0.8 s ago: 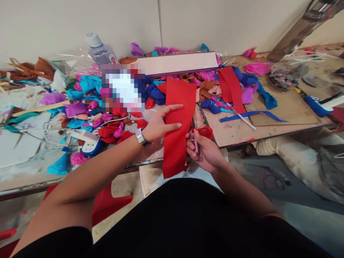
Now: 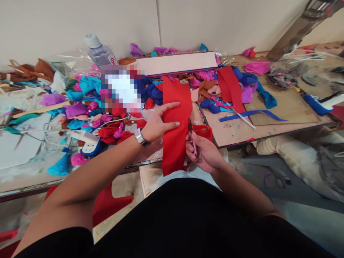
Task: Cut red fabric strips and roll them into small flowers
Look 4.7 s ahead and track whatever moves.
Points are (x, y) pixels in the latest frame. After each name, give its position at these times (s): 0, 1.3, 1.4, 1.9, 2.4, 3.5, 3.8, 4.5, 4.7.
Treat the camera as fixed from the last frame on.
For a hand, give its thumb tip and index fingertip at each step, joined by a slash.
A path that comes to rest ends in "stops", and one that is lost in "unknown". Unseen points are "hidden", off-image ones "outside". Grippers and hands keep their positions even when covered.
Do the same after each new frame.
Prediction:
long red fabric strip: (176, 123) (179, 125) (179, 123) (177, 125) (178, 124) (178, 126) stops
pink thread snips: (193, 140) (194, 138) (193, 137) (192, 143) (195, 144) (195, 145) (196, 142) (194, 158) (206, 165)
left hand: (180, 124)/(179, 104) (182, 121)/(184, 108) (181, 119)/(181, 108) (182, 124)/(181, 111) (183, 124)/(183, 111) (184, 128)/(186, 112) (183, 129)/(182, 99) (181, 129)/(182, 99) (180, 125)/(179, 95)
right hand: (193, 132)/(187, 139) (194, 127)/(186, 135) (194, 128)/(184, 136) (193, 132)/(186, 142) (193, 137)/(188, 145) (195, 137)/(186, 146) (197, 135)/(186, 142) (193, 155)/(185, 159) (207, 169)/(196, 169)

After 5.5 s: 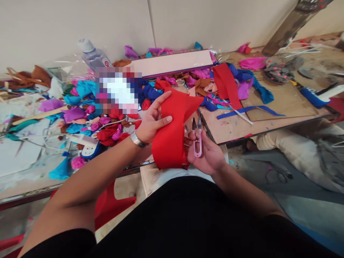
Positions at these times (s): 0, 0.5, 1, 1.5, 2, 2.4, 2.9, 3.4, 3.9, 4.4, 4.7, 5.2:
long red fabric strip: (172, 128) (172, 130) (178, 126) (176, 126) (176, 128) (176, 129) (178, 129) (179, 129) stops
pink thread snips: (198, 139) (192, 144) (205, 150) (196, 149) (197, 152) (196, 151) (196, 151) (197, 151) (196, 145) stops
left hand: (173, 119)/(172, 91) (171, 116)/(171, 91) (176, 122)/(171, 94) (174, 126)/(169, 94) (177, 128)/(172, 96) (180, 129)/(174, 98) (180, 133)/(180, 103) (181, 136)/(181, 104) (182, 139)/(184, 106) (181, 140)/(188, 115) stops
right hand: (200, 126)/(193, 140) (196, 133)/(188, 146) (209, 143)/(195, 153) (196, 145)/(187, 153) (197, 147)/(186, 156) (196, 146)/(185, 154) (197, 142)/(185, 150) (197, 144)/(186, 151) (196, 142)/(185, 147) (195, 142)/(187, 146) stops

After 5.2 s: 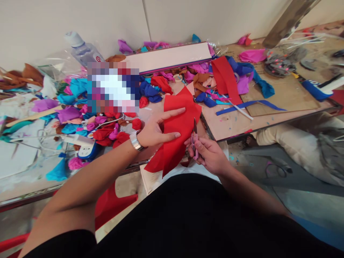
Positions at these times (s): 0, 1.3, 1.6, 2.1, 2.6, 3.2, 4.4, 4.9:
left hand: (180, 139)/(185, 110) (180, 140)/(184, 109) (180, 139)/(184, 108) (180, 140)/(183, 108) (180, 142)/(184, 108) (180, 142)/(185, 107) (177, 128)/(180, 106) (181, 136)/(183, 107)

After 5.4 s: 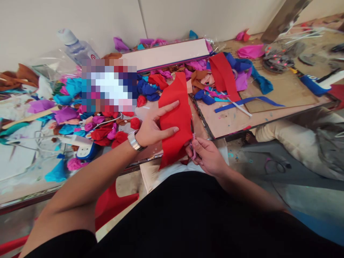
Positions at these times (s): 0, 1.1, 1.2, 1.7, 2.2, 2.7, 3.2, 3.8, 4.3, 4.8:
long red fabric strip: (176, 120) (176, 120) (176, 119) (177, 120) (172, 123) (168, 109) (165, 103) (165, 100) stops
left hand: (179, 133)/(179, 102) (179, 135)/(179, 102) (180, 135)/(179, 99) (180, 136)/(182, 103) (174, 119)/(173, 105) (175, 127)/(171, 94) (169, 127)/(165, 89) (168, 124)/(162, 85) (171, 130)/(167, 90) (174, 134)/(168, 90)
right hand: (192, 139)/(190, 149) (191, 140)/(186, 147) (192, 140)/(186, 147) (194, 139)/(193, 152) (189, 145)/(180, 149) (188, 144)/(182, 155) (192, 146)/(187, 156) (192, 146)/(186, 154) (193, 148)/(183, 152) (189, 144)/(183, 147)

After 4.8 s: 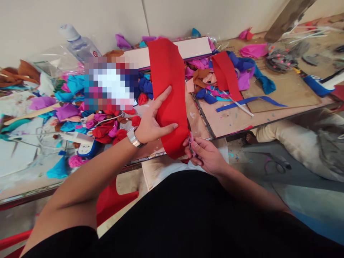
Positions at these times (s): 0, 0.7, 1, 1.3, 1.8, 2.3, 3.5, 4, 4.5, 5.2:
pink thread snips: (191, 142) (191, 141) (192, 141) (191, 141) (191, 141) (191, 139) (190, 136) (189, 136) stops
right hand: (191, 142)/(185, 146) (190, 140)/(186, 145) (191, 139)/(185, 145) (190, 140)/(186, 145) (190, 140)/(185, 145) (189, 141)/(186, 145) (189, 136)/(184, 140) (189, 138)/(182, 141) (189, 137)/(181, 141) (186, 135)/(182, 140)

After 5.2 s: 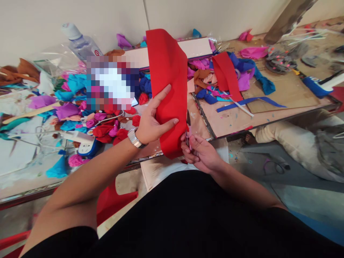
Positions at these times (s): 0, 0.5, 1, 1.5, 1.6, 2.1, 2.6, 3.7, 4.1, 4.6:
long red fabric strip: (169, 93) (169, 93) (172, 99) (167, 101) (166, 101) (166, 102) (168, 104) stops
left hand: (176, 127)/(169, 87) (176, 127)/(169, 87) (179, 128)/(173, 89) (173, 114)/(167, 91) (172, 114)/(170, 94) (174, 117)/(168, 87) (177, 120)/(171, 88) stops

